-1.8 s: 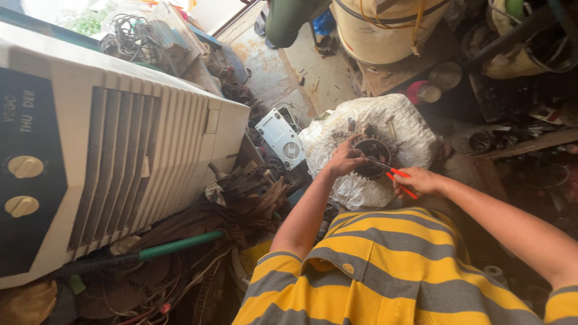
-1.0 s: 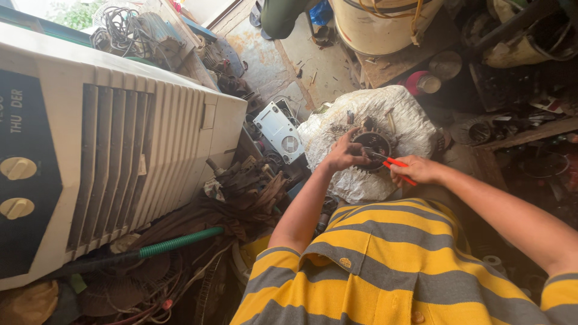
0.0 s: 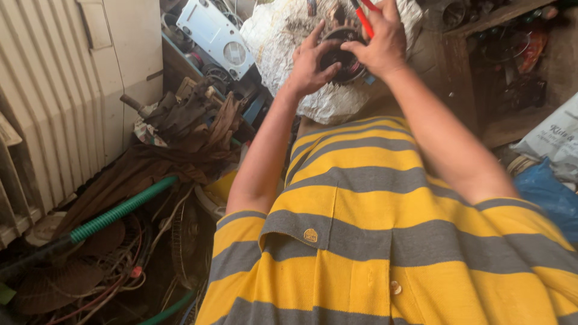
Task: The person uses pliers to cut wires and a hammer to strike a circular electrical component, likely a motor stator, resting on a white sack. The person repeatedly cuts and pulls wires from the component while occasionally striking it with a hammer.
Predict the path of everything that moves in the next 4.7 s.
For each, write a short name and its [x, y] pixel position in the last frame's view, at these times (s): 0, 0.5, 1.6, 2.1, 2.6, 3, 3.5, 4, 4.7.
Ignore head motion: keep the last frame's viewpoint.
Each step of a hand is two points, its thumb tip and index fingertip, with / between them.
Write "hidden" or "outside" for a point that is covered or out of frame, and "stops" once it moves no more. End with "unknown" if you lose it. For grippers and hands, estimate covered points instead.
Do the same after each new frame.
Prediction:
round ribbed metal motor stator: [344, 55] [342, 50] [325, 37] [327, 37] [320, 42] [312, 45] [309, 45] [331, 48] [335, 46]
orange-red handled wire cutters: [364, 13] [460, 107] hidden hidden hidden hidden hidden hidden hidden
pliers with red and cream handles: [0, 0] hidden hidden hidden hidden outside outside [438, 92] [394, 94]
left hand: [338, 71]/[338, 44] [315, 81]/[305, 58] [319, 60]/[312, 37] [312, 49]/[311, 38] [298, 60]/[302, 41] [287, 60]/[288, 45] [288, 64]/[289, 53] [317, 65]/[315, 48] [322, 70]/[323, 56]
right hand: [348, 47]/[369, 28] [454, 110]/[450, 111] unknown

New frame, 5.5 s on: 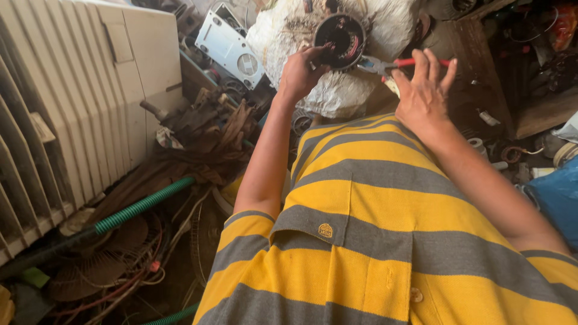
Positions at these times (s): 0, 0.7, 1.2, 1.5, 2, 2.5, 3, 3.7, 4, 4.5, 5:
pliers with red and cream handles: [394, 70] [389, 53] [361, 72] [354, 83] [361, 47] [364, 2] [390, 18] [376, 44] [382, 47] [367, 28] [373, 39]
left hand: [325, 68]/[322, 48] [337, 44]/[338, 43] [322, 44]/[336, 24] [329, 68]/[334, 41] [340, 64]/[340, 60] [351, 40]/outside [356, 29]/[362, 16] [332, 44]/[329, 23] [335, 50]/[334, 20] [343, 46]/[347, 19] [349, 49]/[341, 9]
right hand: [402, 92]/[396, 74] [358, 75]/[369, 56] [359, 83]/[357, 71] [356, 105]/[352, 88] [355, 71]/[357, 51] [354, 28]/[361, 14] [360, 44]/[374, 28] [376, 71]/[376, 54] [391, 73]/[392, 49] [371, 46]/[379, 17] [395, 65]/[385, 49]

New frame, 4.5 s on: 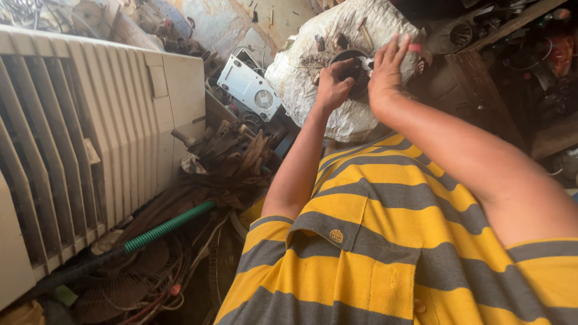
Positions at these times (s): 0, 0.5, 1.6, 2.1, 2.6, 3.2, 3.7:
round ribbed metal motor stator: [351, 72] [354, 74] [349, 85] [342, 87] [340, 83] [329, 95] [328, 134]
pliers with red and cream handles: [374, 62] [380, 71] [398, 63] outside hidden hidden hidden
left hand: [353, 77]/[355, 55] [359, 79]/[349, 46] [361, 76]/[346, 74] [343, 69]/[334, 76] [297, 40]/[306, 52] [327, 60]/[318, 74] [304, 118]/[295, 128]
right hand: [378, 77]/[384, 52] [402, 93]/[391, 79] [401, 95]/[396, 82] outside unknown

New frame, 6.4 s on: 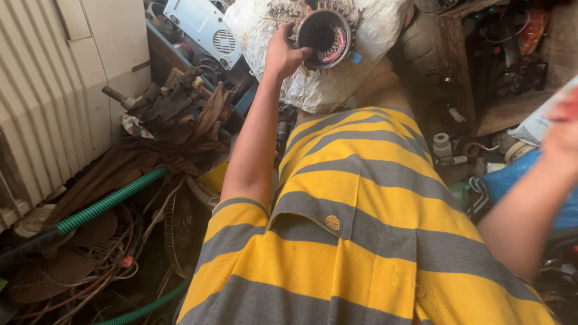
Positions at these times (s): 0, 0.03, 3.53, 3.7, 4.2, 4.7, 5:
round ribbed metal motor stator: [324, 38] [325, 36] hidden hidden [345, 38] stops
red-handled screwdriver: [565, 107] [562, 92] hidden [380, 25] [385, 31] [383, 24] [375, 60]
right hand: outside/[569, 89] [569, 82]/[556, 85] [384, 28]/[387, 23] [390, 26]/[390, 20] [394, 40]/[392, 33] [381, 30]/[380, 18] [377, 58]/[381, 52]

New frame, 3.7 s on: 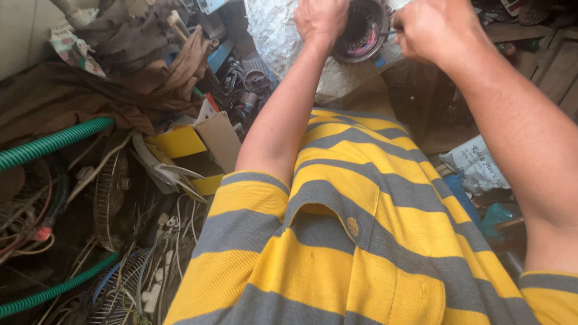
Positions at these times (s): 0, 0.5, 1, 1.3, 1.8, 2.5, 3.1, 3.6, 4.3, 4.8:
round ribbed metal motor stator: hidden [354, 30] [354, 29] [351, 30] [354, 23] [350, 12] [335, 15] [323, 19] [334, 20] [345, 17]
red-handled screwdriver: [394, 32] [397, 40] [399, 32] [381, 66] [371, 50] [356, 71] [346, 44] [336, 20] [372, 47] [348, 48]
right hand: [402, 37]/[403, 30] [402, 53]/[402, 44] [396, 38]/[397, 25] [385, 65]/[388, 61] [371, 51]/[365, 51] [356, 83]/[358, 67] [346, 36]/[369, 17] [335, 34]/[345, 14] [356, 50]/[370, 43] [353, 63]/[344, 48]

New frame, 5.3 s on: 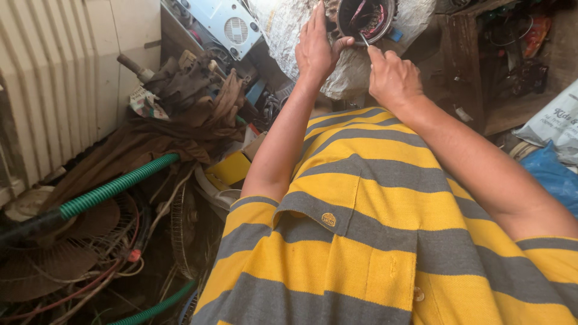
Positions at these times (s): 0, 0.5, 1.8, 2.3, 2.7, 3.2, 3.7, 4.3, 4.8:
round ribbed metal motor stator: [365, 16] [358, 17] [360, 19] [358, 12] [353, 21] [360, 20] [354, 15] [352, 16] [344, 10]
red-handled screwdriver: [368, 46] [362, 43] [376, 39] [400, 69] [391, 47] [394, 14] [418, 64] [435, 132] [480, 127]
left hand: [356, 39]/outside [350, 37]/outside [365, 31]/outside [363, 27]/outside [350, 15]/outside [370, 20]/outside [364, 20]/outside [369, 1]/outside [357, 2]/outside
right hand: [374, 71]/[373, 51] [363, 71]/[365, 41] [375, 55]/[375, 46] [398, 78]/[395, 70] [396, 56]/[395, 44] [395, 17]/[389, 6] [420, 71]/[421, 61] [433, 132]/[438, 129] [480, 125]/[486, 121]

